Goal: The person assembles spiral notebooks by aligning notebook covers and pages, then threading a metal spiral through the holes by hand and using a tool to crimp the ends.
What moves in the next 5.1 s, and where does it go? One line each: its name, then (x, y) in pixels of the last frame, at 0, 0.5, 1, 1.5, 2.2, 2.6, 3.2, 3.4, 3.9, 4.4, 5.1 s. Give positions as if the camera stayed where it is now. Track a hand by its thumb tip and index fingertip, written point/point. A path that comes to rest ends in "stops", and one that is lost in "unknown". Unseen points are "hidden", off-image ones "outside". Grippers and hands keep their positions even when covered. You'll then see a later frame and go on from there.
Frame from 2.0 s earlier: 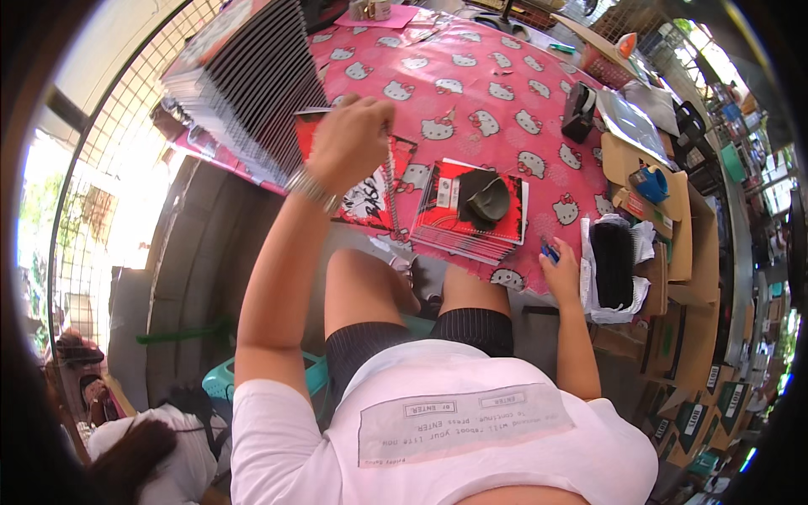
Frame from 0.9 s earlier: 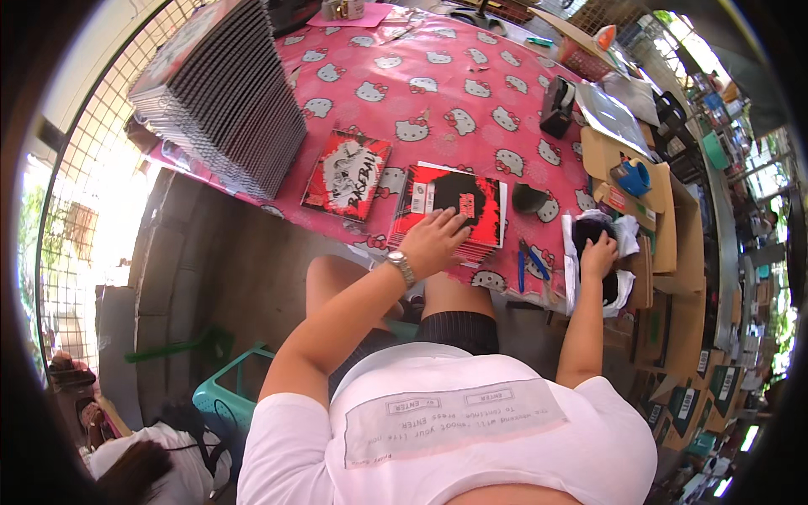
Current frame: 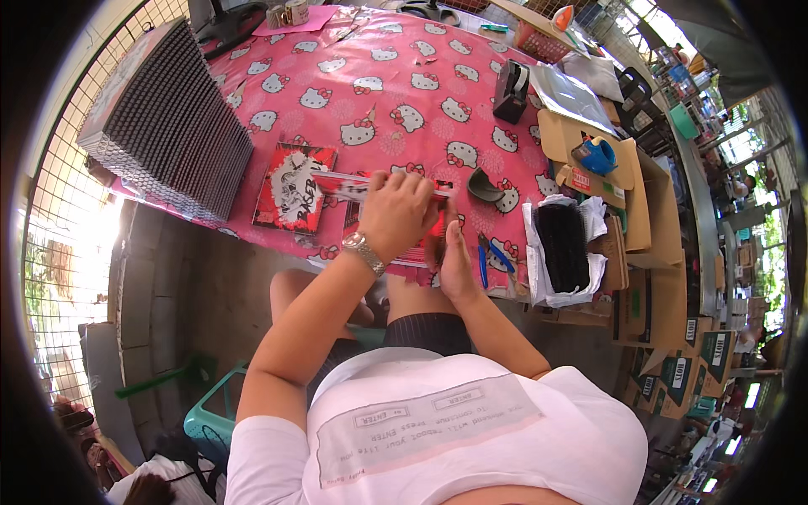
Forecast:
red baseball notebook: (383, 189) (383, 186) (382, 189) (385, 188) (386, 188) (393, 208) (384, 209) (387, 207) (383, 209) (381, 204) (390, 205)
dark green rubber grip pad: (484, 187) (484, 187) (484, 187) (484, 187) (484, 187) (488, 179) (460, 229) (449, 222) (431, 211) hidden hidden
black metal spiral coil: (441, 246) (473, 217) (472, 221) (472, 221) (470, 223) (484, 239) (463, 249) (459, 253) (469, 273) (474, 257) hidden
left hand: (429, 202)/(426, 190) (434, 212)/(444, 188) (436, 213)/(447, 184) (436, 215)/(446, 200) (438, 215)/(441, 202) (428, 229)/(412, 207) (418, 239)/(404, 216) (419, 238)/(407, 213) (408, 236)/(402, 217) (405, 226)/(394, 208) (416, 222)/(405, 205)
right hand: (458, 217)/(450, 191) (456, 207)/(451, 193) (460, 213)/(449, 205) (450, 218)/(457, 202) (450, 207)/(454, 197) (474, 173)/(491, 173) (470, 236)/(444, 222) (469, 239)/(439, 221) (455, 222)/(427, 207) (427, 234)/(421, 216) (423, 223)/(429, 206)

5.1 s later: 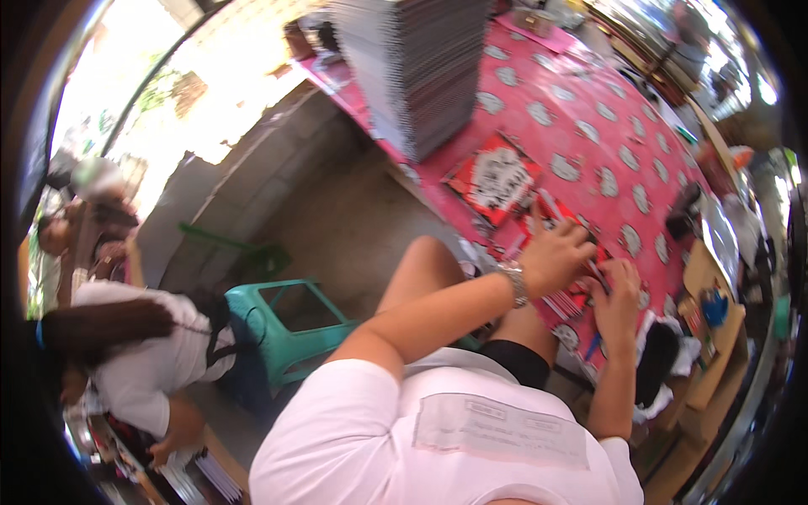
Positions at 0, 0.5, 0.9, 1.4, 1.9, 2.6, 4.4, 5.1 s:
dark green rubber grip pad: hidden (608, 307) (604, 303) (610, 307) (614, 298) (620, 284) (601, 253) (587, 240)
black metal spiral coil: hidden hidden hidden (611, 318) (621, 311) (610, 317) (603, 305) (583, 263)
left hand: (583, 274)/(585, 256) (587, 280)/(589, 253) (579, 270)/(577, 248) (571, 278)/(568, 258) (575, 275)/(575, 250) (566, 272)/(566, 245) (572, 269)/(574, 234) (558, 249)/(554, 222)
right hand: (591, 279)/(604, 268) (620, 257)/(612, 243) (582, 276)/(593, 247) (632, 269)/(645, 258) (615, 294)/(642, 275) (611, 295)/(624, 275) (598, 266)/(579, 239) (581, 274)/(590, 259)

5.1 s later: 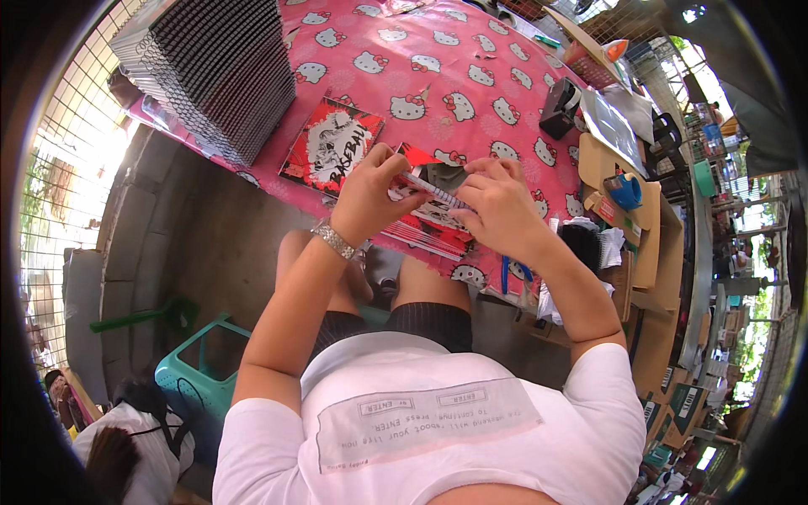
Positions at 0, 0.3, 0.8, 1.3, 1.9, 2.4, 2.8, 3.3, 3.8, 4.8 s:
red baseball notebook: (436, 202) (438, 205) (437, 205) (442, 214) (453, 220) (460, 222) (462, 223) (455, 223) (455, 217) (457, 167)
blue-handled pliers: (511, 269) (511, 269) (511, 269) (511, 269) (511, 269) (511, 269) (511, 269) hidden hidden (436, 223)
dark green rubber grip pad: (447, 178) (447, 178) (447, 178) (446, 179) (452, 191) (472, 193) (478, 184) (455, 174) (438, 166) (522, 205)
black metal spiral coil: (452, 202) (443, 197) (450, 202) (481, 233) (486, 237) (498, 239) (493, 234) (481, 230) (473, 210) (460, 154)
left hand: (419, 198)/(404, 172) (425, 200)/(409, 175) (422, 203)/(408, 176) (426, 208)/(408, 177) (427, 205)/(410, 175) (440, 208)/(427, 178) (438, 206)/(434, 176) (427, 193)/(420, 153) (423, 190)/(414, 157) (413, 179)/(416, 164)
right hand: (455, 215)/(459, 195) (449, 212)/(462, 198) (446, 203)/(456, 195) (446, 176)/(455, 162) (445, 213)/(446, 198) (516, 207)/(493, 186) (499, 192)/(477, 174) (489, 181)/(463, 165) (449, 164)/(444, 155) (425, 229)/(443, 191)

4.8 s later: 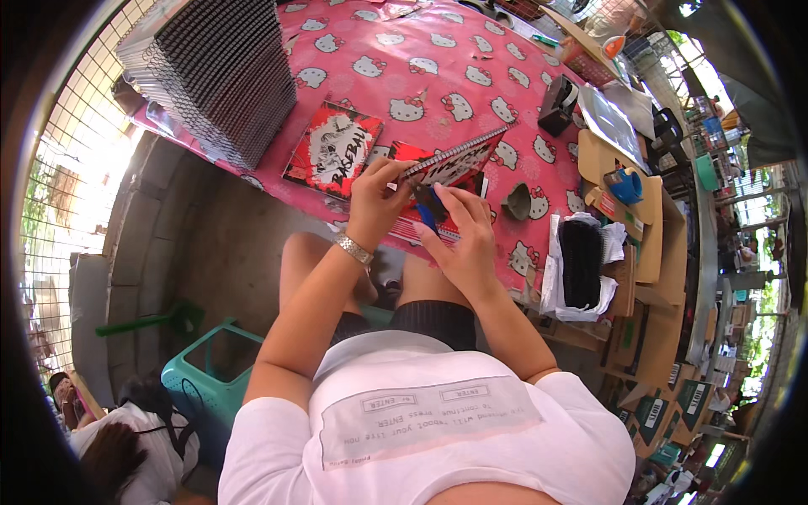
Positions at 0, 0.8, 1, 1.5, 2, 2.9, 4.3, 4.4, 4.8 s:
red baseball notebook: (452, 164) (356, 129) (328, 150) stops
red baseball notebook: (447, 205) (447, 205) (447, 205) (447, 205) (445, 170) (450, 170) (434, 173) (435, 174) (446, 185)
blue-handled pliers: (427, 215) (515, 243) (505, 262) stops
dark green rubber grip pad: (516, 202) (516, 202) (516, 202) (516, 202) (516, 202) (516, 202) (516, 202) (516, 202) (514, 184)
black metal spiral coil: (454, 151) (399, 143) (367, 157) stops
black metal spiral coil: hidden hidden hidden hidden (546, 246) (510, 219) (510, 243) (512, 244) (521, 236)
left hand: (410, 178)/(412, 163) (302, 152)/(299, 141) (285, 172)/(273, 162) (437, 247)/(446, 237) (465, 187)/(471, 177) (474, 204)/(473, 193) (474, 209)/(478, 196) (475, 214)/(479, 203) (468, 217)/(460, 197)
right hand: (422, 226)/(439, 188) (501, 244)/(512, 229) (520, 256)/(528, 247) (572, 245)/(578, 241) (554, 204)/(548, 190) (492, 212)/(491, 192) (501, 196)/(493, 184) (510, 185)/(509, 176) (507, 190)/(503, 178)

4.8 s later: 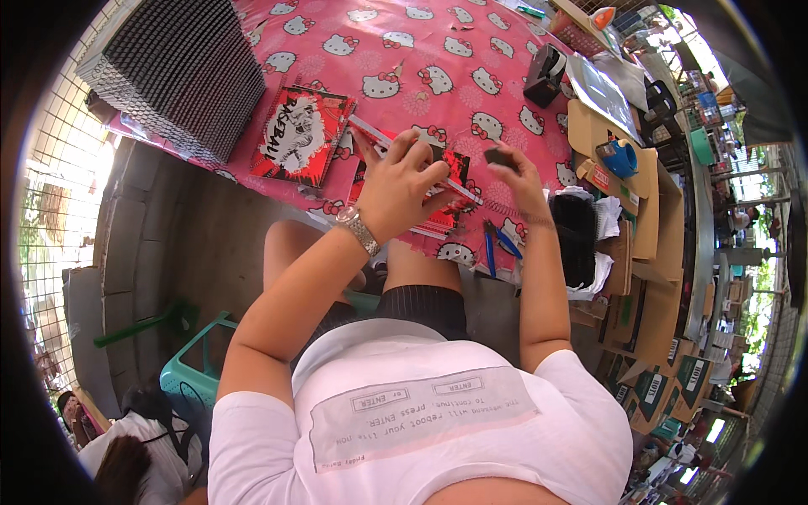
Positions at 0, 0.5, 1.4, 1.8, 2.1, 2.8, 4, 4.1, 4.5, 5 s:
red baseball notebook: (413, 164) (415, 164) (418, 175) (417, 179) (417, 185) (421, 179) (429, 176) (450, 166) (432, 157) (429, 160)
dark green rubber grip pad: (500, 159) (479, 182) (483, 187) (440, 163) (460, 172) (404, 146) (476, 138) (512, 169) (504, 167) (493, 165)
black metal spiral coil: (509, 215) (513, 217) (498, 224) (485, 218) (475, 215) (456, 195) (450, 163) (459, 145) (436, 148) (428, 137)
left hand: (450, 196)/(440, 175) (454, 201)/(441, 176) (445, 209)/(441, 176) (416, 186)/(409, 159) (418, 190)/(407, 162) (385, 163)/(378, 140) (399, 153)/(385, 135) (407, 146)/(396, 138) (401, 165)/(394, 150) (378, 163)/(368, 161)
right hand: (494, 166)/(490, 153) (511, 194)/(470, 186) (485, 188)/(459, 170) (446, 172)/(433, 159) (451, 169)/(430, 159) (439, 152)/(409, 141) (464, 145)/(479, 130) (493, 169)/(506, 151) (426, 162)/(430, 124) (496, 150)/(507, 135)

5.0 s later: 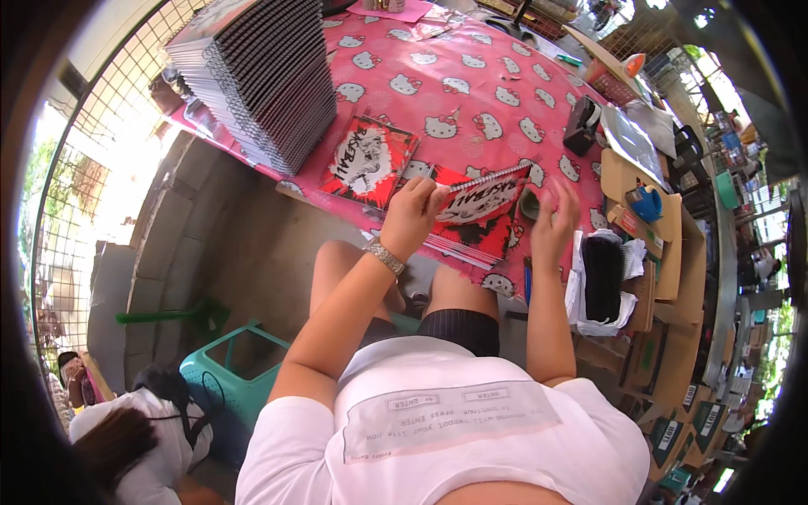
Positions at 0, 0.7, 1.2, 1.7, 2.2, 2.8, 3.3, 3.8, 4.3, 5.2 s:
red baseball notebook: (485, 198) (494, 194) (488, 202) (492, 197) (390, 146) (387, 165) hidden hidden hidden hidden
red baseball notebook: (471, 230) (471, 230) (471, 230) (471, 230) (471, 230) (471, 230) (542, 260) hidden hidden hidden
blue-handled pliers: (528, 278) (466, 225) (469, 228) (467, 225) (524, 263) (535, 282) stops
black metal spiral coil: (487, 178) (496, 182) (492, 188) (495, 182) (399, 117) hidden hidden hidden hidden hidden
left hand: (444, 195)/(434, 193) (443, 199)/(440, 191) (441, 204)/(445, 192) (440, 205)/(445, 195) (394, 109)/(403, 107) (466, 254)/(478, 237) (476, 221)/(486, 217) (494, 188)/(486, 180) (503, 198)/(501, 188) (495, 207)/(507, 196)
right hand: (541, 194)/(550, 182) (453, 224)/(467, 199) (451, 231)/(453, 215) (455, 229)/(464, 212) (513, 262)/(527, 252) (587, 273)/(597, 277) (582, 271)/(588, 267) (597, 254)/(602, 252) (489, 179)/(494, 172) (487, 201)/(492, 185)

